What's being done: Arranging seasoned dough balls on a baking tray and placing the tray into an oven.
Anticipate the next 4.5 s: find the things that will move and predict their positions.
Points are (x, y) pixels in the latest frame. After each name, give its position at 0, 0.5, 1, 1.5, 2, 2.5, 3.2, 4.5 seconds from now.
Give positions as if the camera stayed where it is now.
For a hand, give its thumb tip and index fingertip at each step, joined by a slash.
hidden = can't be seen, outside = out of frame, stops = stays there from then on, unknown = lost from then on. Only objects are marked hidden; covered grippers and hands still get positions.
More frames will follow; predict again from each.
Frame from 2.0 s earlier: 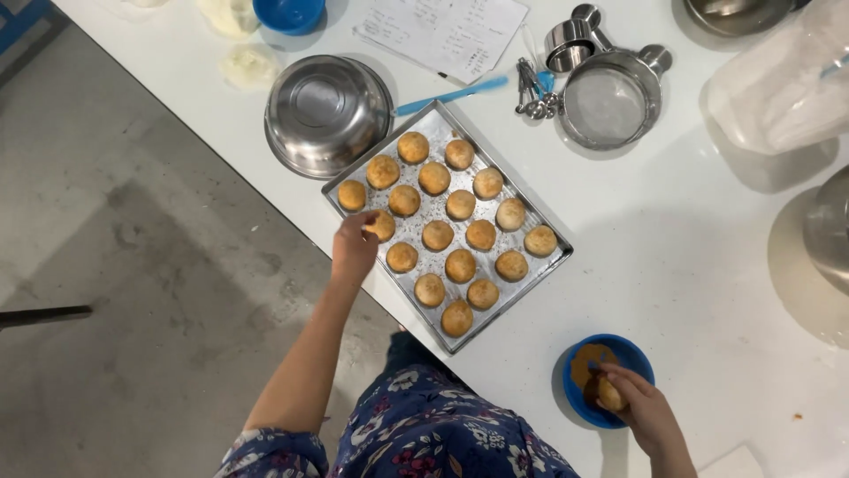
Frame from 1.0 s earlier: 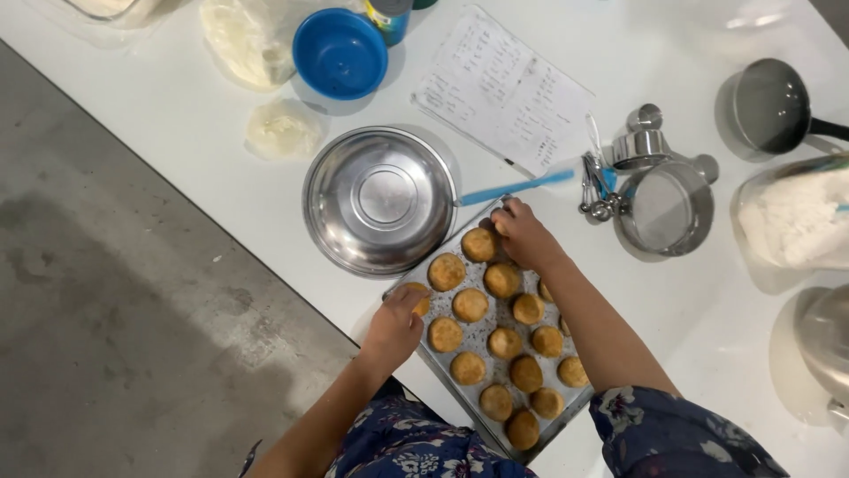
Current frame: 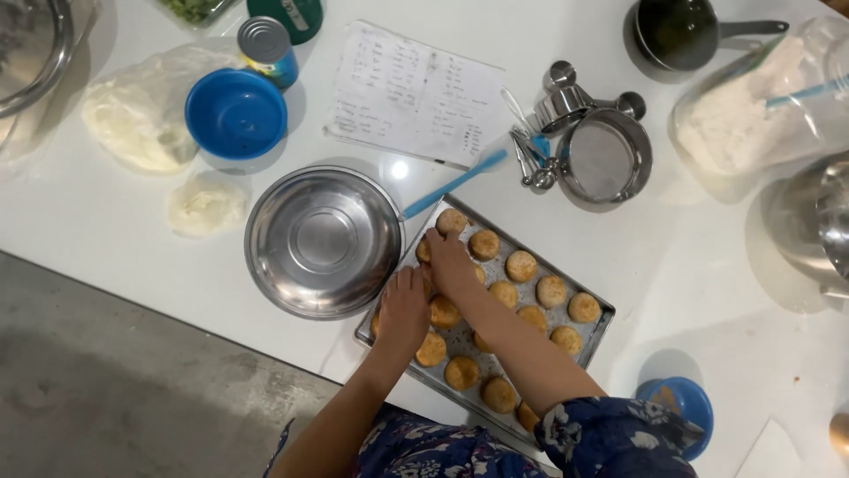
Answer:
small blue bowl with orange seasoning: (674, 416) (674, 416) (674, 416) (674, 416) (665, 394) (697, 402) stops
left hand: (422, 302)/(418, 268) (422, 305)/(417, 269) (431, 297)/(431, 267) (493, 298)/(494, 270) (462, 359)/(457, 332) (485, 372)/(482, 346) (465, 365)/(462, 338) (446, 385)/(446, 359)
right hand: (425, 270)/(429, 233) (456, 228)/(465, 211) (532, 277)/(537, 264) (705, 431)/(730, 429) (689, 413)/(692, 402) (708, 393)/(710, 374) (669, 390)/(668, 385) (593, 290)/(586, 282)

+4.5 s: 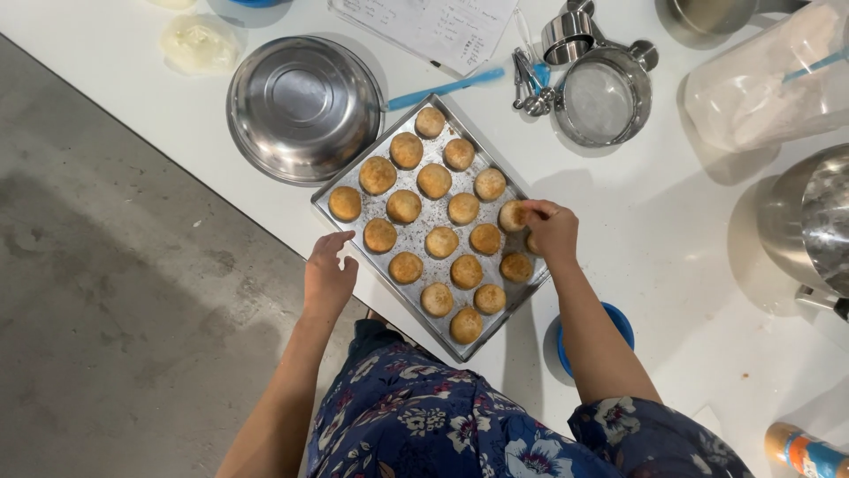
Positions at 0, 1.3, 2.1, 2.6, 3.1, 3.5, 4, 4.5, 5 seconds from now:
left hand: (348, 258)/(354, 232) (349, 257)/(355, 231) (366, 245)/(372, 224) (365, 255)/(370, 232) (354, 259)/(361, 235) (349, 259)/(355, 236) (349, 258)/(357, 234) (351, 258)/(358, 235) (358, 250)/(367, 226)
right hand: (530, 214)/(525, 204) (493, 254)/(510, 223) (563, 342)/(568, 307) (565, 325)/(566, 315) (553, 245)/(553, 243) (557, 242)/(556, 235) (537, 256)/(547, 232) (520, 267)/(541, 239) (601, 317)/(600, 304)

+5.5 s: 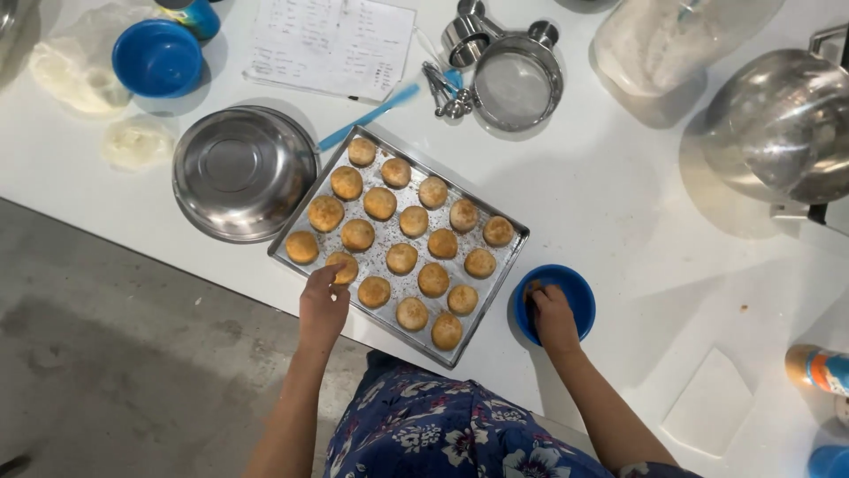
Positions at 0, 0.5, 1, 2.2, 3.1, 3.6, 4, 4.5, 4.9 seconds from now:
left hand: (341, 285)/(343, 264) (310, 303)/(312, 279) (276, 324)/(274, 300) (280, 318)/(279, 294) (344, 286)/(348, 262) (411, 272)/(426, 250) (413, 266)/(419, 259) (410, 264)/(402, 234) (369, 257)/(370, 220)
right hand: (540, 307)/(533, 293) (499, 224)/(497, 219) (443, 183)/(438, 180) (432, 217)/(433, 186) (418, 217)/(417, 213) (478, 234)/(478, 226) (450, 288)/(454, 270) (431, 293)/(425, 264) (449, 291)/(443, 261)

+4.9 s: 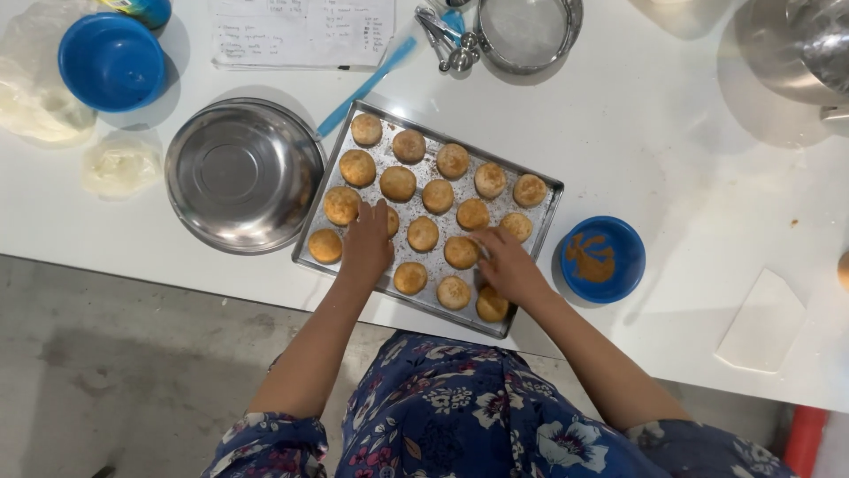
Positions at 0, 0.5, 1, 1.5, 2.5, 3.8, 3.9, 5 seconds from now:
left hand: (389, 243)/(382, 205) (386, 248)/(383, 205) (386, 269)/(366, 245) (408, 250)/(390, 232) (457, 304)/(460, 290) (473, 250)/(464, 236) (479, 228)/(476, 200) (493, 204)/(486, 156)
right hand: (480, 267)/(469, 236) (499, 259)/(496, 237) (509, 268)/(510, 246) (484, 273)/(497, 252) (474, 305)/(476, 288) (515, 235)/(517, 218) (503, 234)/(506, 211) (508, 202)/(525, 170)

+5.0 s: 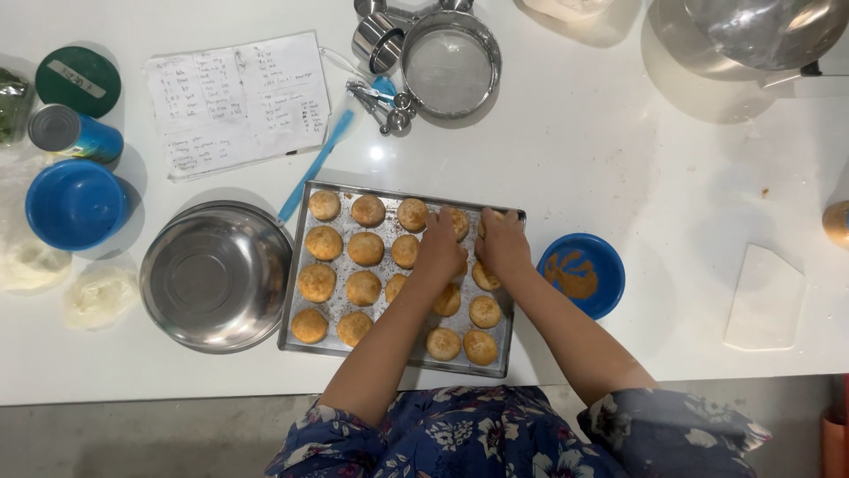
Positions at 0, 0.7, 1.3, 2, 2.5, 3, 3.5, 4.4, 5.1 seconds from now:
left hand: (461, 250)/(444, 206) (423, 217)/(407, 193) (426, 220)/(399, 202) (424, 216)/(399, 221) (419, 251)/(398, 243) (367, 243)/(350, 222) (386, 248)/(355, 241) (390, 243)/(388, 235) unknown
right hand: (477, 242)/(487, 208) (498, 247)/(505, 231) (470, 232)/(471, 221) (479, 244)/(480, 234) (485, 244)/(485, 234) (486, 248)/(484, 239) (484, 242)/(481, 232) (447, 267)/(440, 255) (721, 237)/(723, 235)

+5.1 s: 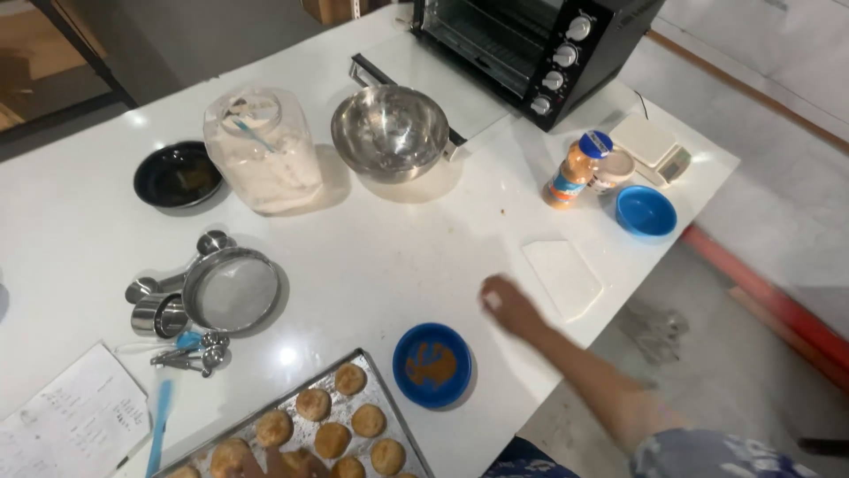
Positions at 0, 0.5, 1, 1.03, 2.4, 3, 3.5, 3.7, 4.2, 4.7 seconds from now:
small blue bowl with orange seasoning: (432, 364) (436, 389) (434, 378) (434, 378) (633, 149) (635, 149) (645, 145) (644, 145) (652, 145) (661, 141)
dark blue seasoning jar lid: (596, 143) (602, 158) (659, 146) (665, 147) (635, 259) stops
right hand: (486, 300)/(487, 298) (590, 176)/(606, 146) (639, 162)/(652, 148) (642, 155)/(658, 148) (661, 145)/(649, 124) (658, 169)/(653, 154) (639, 192)/(618, 157) (641, 195)/(618, 173) (631, 180)/(620, 154) (642, 181)/(627, 158)

